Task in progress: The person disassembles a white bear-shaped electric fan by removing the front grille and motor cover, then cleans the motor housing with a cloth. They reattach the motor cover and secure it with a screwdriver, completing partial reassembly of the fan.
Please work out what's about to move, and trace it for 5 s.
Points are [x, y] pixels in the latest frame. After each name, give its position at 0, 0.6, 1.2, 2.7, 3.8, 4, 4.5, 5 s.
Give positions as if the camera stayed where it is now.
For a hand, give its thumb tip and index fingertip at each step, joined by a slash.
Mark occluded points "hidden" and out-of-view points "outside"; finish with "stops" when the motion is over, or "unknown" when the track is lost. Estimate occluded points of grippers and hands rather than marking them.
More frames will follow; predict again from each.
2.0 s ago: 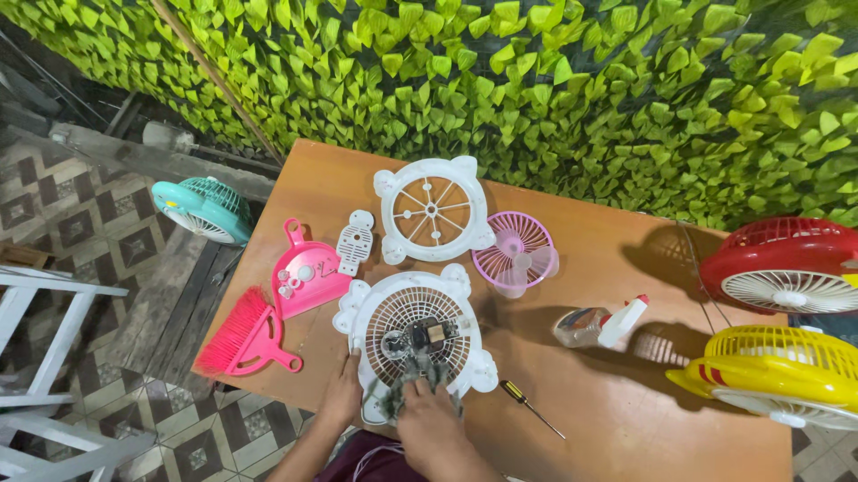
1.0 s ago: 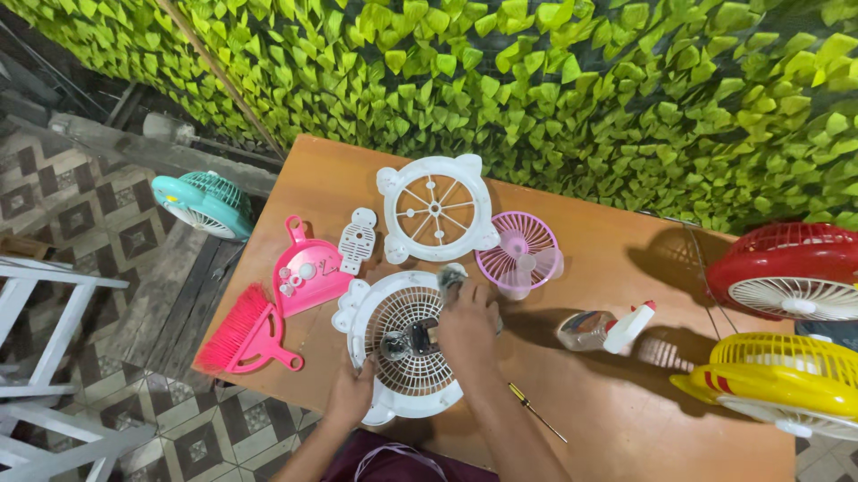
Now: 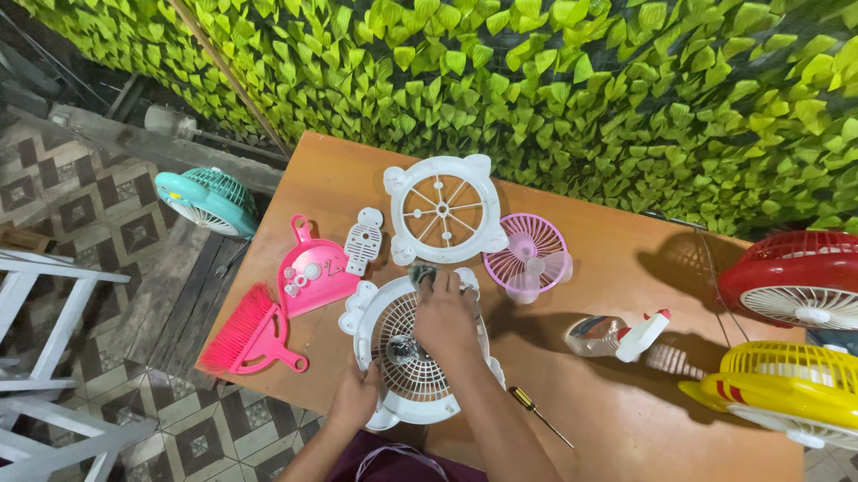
grey-green checked cloth: [424, 274] [436, 284] [395, 306] [353, 367] [445, 407] [467, 392] [451, 353] [459, 313]
white bear-shaped fan housing with motor: [416, 347] [419, 348] [423, 348] [433, 340] [415, 359] stops
left hand: [377, 361]/[369, 346] [379, 361]/[375, 355] [378, 366]/[367, 348] [362, 378]/[324, 355] [454, 427]/[436, 391] [478, 421]/[464, 379] [457, 375]/[442, 341] [467, 339]/[438, 299]
right hand: [425, 306]/[432, 287] [428, 315]/[438, 299] [373, 334]/[370, 315] [504, 340]/[508, 335] [480, 373]/[471, 381] [490, 384]/[475, 376] [481, 393]/[468, 377] [486, 394]/[471, 375]

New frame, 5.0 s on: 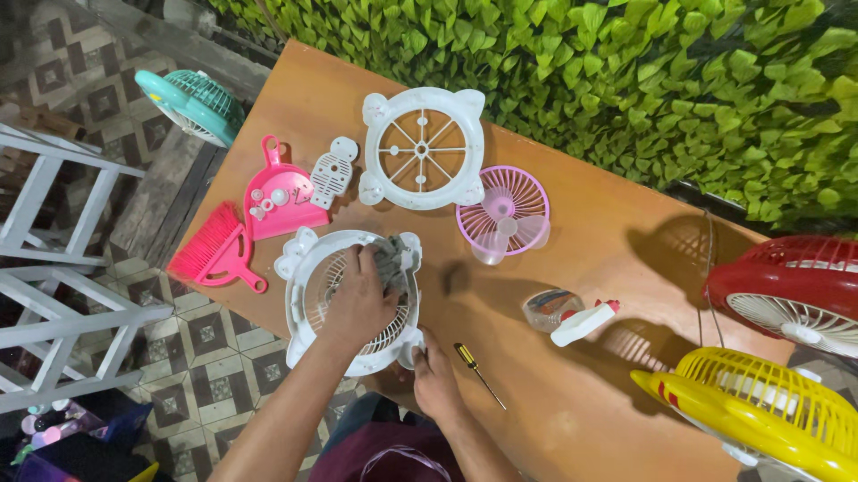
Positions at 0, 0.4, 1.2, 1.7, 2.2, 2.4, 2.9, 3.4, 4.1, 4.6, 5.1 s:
grey-green checked cloth: [390, 262] [409, 255] [334, 238] [286, 270] [285, 343] [287, 368] [355, 381] [429, 362] [516, 359] [524, 370] [517, 372]
white bear-shaped fan housing with motor: [353, 301] [354, 298] [347, 298] [346, 301] [343, 301] [343, 302] [345, 300] [352, 297] [362, 292] [379, 293] [379, 293]
left hand: [394, 290]/[370, 245] [389, 289]/[412, 252] [323, 275]/[337, 245] [282, 299]/[276, 266] [286, 374]/[271, 343] [294, 395]/[276, 362] [352, 403]/[341, 369] [412, 406]/[419, 358] [297, 324]/[301, 307] [282, 256]/[273, 236] [317, 213]/[316, 172]
right hand: [414, 347]/[406, 326] [412, 348]/[408, 324] [394, 329]/[405, 306] [396, 328]/[399, 301] [397, 328]/[399, 305] [398, 330]/[399, 306] [398, 330]/[396, 313] [421, 385]/[439, 349] [524, 386]/[541, 382] [530, 394]/[546, 403] [527, 396]/[544, 389]

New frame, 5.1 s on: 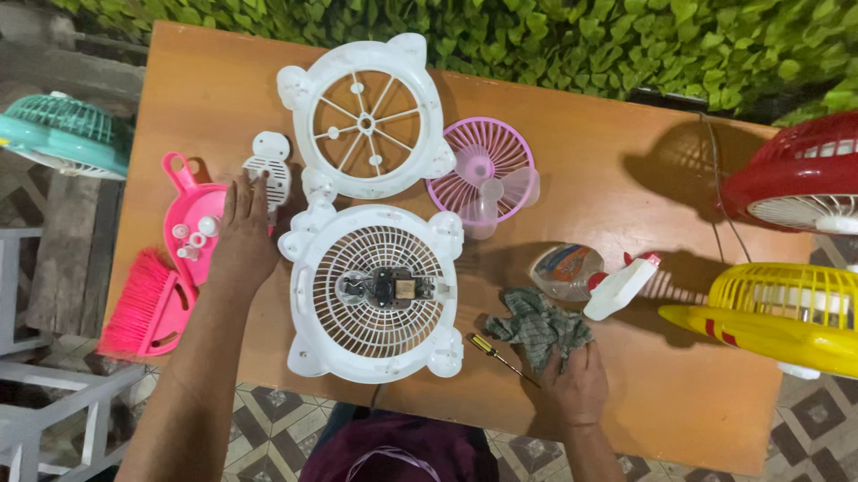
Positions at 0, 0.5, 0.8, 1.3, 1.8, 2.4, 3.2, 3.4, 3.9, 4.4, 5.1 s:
grey-green checked cloth: [539, 327] [540, 326] [543, 329] [320, 400] [302, 405] [355, 394] outside [357, 431] [328, 415] [355, 439] [360, 443]
white slotted motor cover: [267, 174] [242, 183] [188, 281] [286, 384] [289, 400] [301, 384] [336, 384] [362, 398] [349, 412] [361, 394] [360, 393]
left hand: [273, 218]/[257, 171] [257, 216]/[210, 179] [134, 315]/[179, 267] [258, 370]/[308, 355] [275, 370]/[328, 363] [253, 377]/[300, 353] [300, 376]/[336, 356] [314, 380]/[341, 353] [305, 381]/[336, 356] [315, 376]/[340, 360] [324, 381]/[351, 371]
right hand: [556, 347]/[571, 336] [558, 345]/[573, 332] [558, 348]/[573, 344] [324, 444]/[357, 399] [319, 456]/[316, 426] [367, 440]/[392, 411] [332, 398]/[356, 355] [359, 397]/[365, 357] [358, 399]/[369, 354] [367, 387]/[376, 345] [372, 393]/[376, 349]

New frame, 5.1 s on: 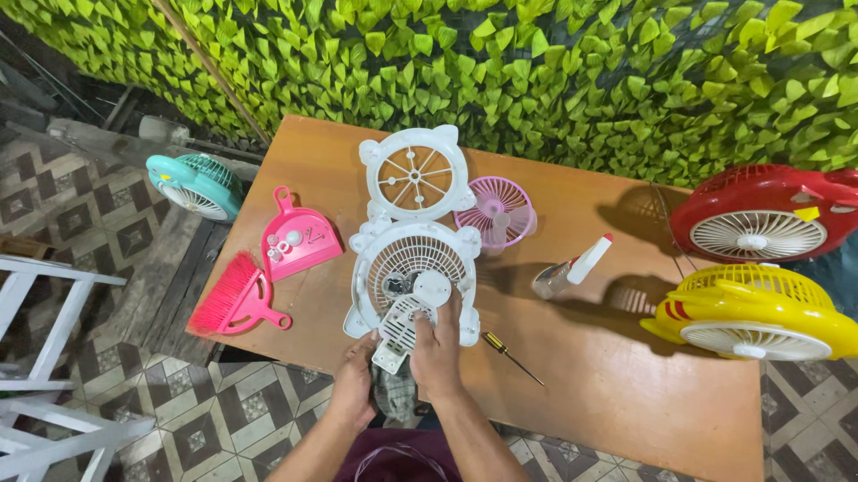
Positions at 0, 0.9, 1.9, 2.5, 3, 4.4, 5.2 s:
grey-green checked cloth: [394, 391] [372, 325] [374, 325] [381, 406] [397, 404] [421, 337] [392, 355]
white slotted motor cover: [408, 321] [385, 362] [377, 381] [379, 350] [363, 353] [367, 358] [360, 357]
left hand: [373, 335]/[394, 330] [360, 335]/[382, 332] [355, 339]/[375, 332] [368, 355]/[370, 323] [344, 364]/[353, 338] [340, 357]/[371, 351] [332, 356]/[368, 356]
right hand: [416, 321]/[422, 287] [398, 352]/[401, 316] [390, 366]/[395, 330] [393, 371]/[397, 324] [393, 377]/[394, 357] [421, 355]/[422, 329] [399, 381]/[401, 359]

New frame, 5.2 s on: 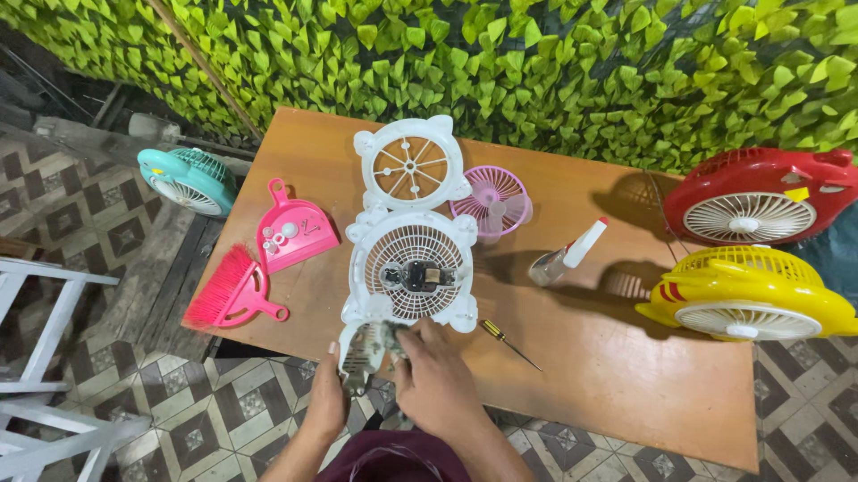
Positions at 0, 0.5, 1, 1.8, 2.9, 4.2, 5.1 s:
grey-green checked cloth: [393, 341] [370, 366] [555, 337] stops
white slotted motor cover: [361, 347] [360, 329] [337, 339] [359, 336] [412, 264] stops
left hand: [333, 346]/[369, 345] [332, 337]/[369, 338] [312, 348]/[340, 335] [346, 347]/[359, 336] [339, 326]/[345, 322] [339, 325]/[345, 336] [339, 323]/[347, 332]
right hand: [400, 367]/[402, 346] [372, 410]/[375, 374] [519, 338]/[530, 314] [376, 386]/[363, 345] [421, 291]/[432, 247] stops

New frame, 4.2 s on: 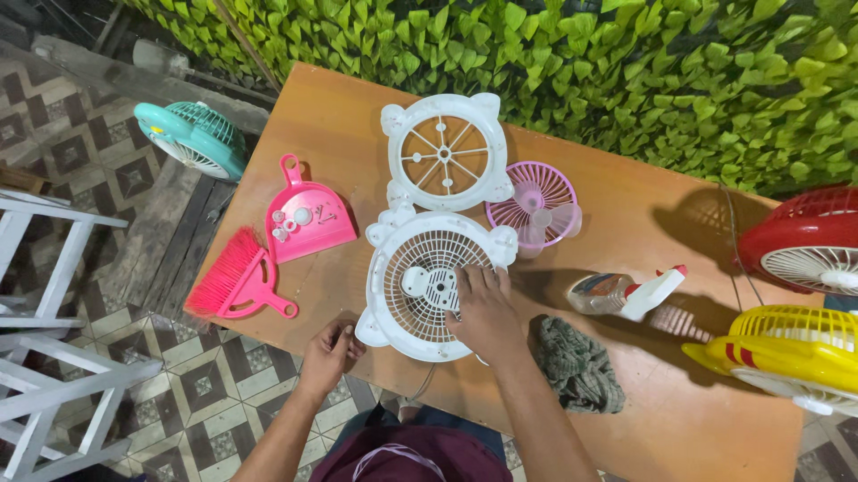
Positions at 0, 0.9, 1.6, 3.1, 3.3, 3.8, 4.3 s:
white slotted motor cover: [437, 287] [435, 286] [439, 279] [459, 287] stops
left hand: [350, 328]/[356, 339] [350, 327]/[358, 336] [407, 309]/[405, 264] [434, 309]/[438, 262] [436, 314]/[443, 261] [443, 317]/[444, 267] [447, 311]/[438, 265]
right hand: [450, 315]/[459, 271] [448, 313]/[455, 266] [449, 310]/[460, 261] [500, 299]/[515, 264] [499, 312]/[522, 274] [507, 321]/[506, 299] [511, 307]/[511, 282]

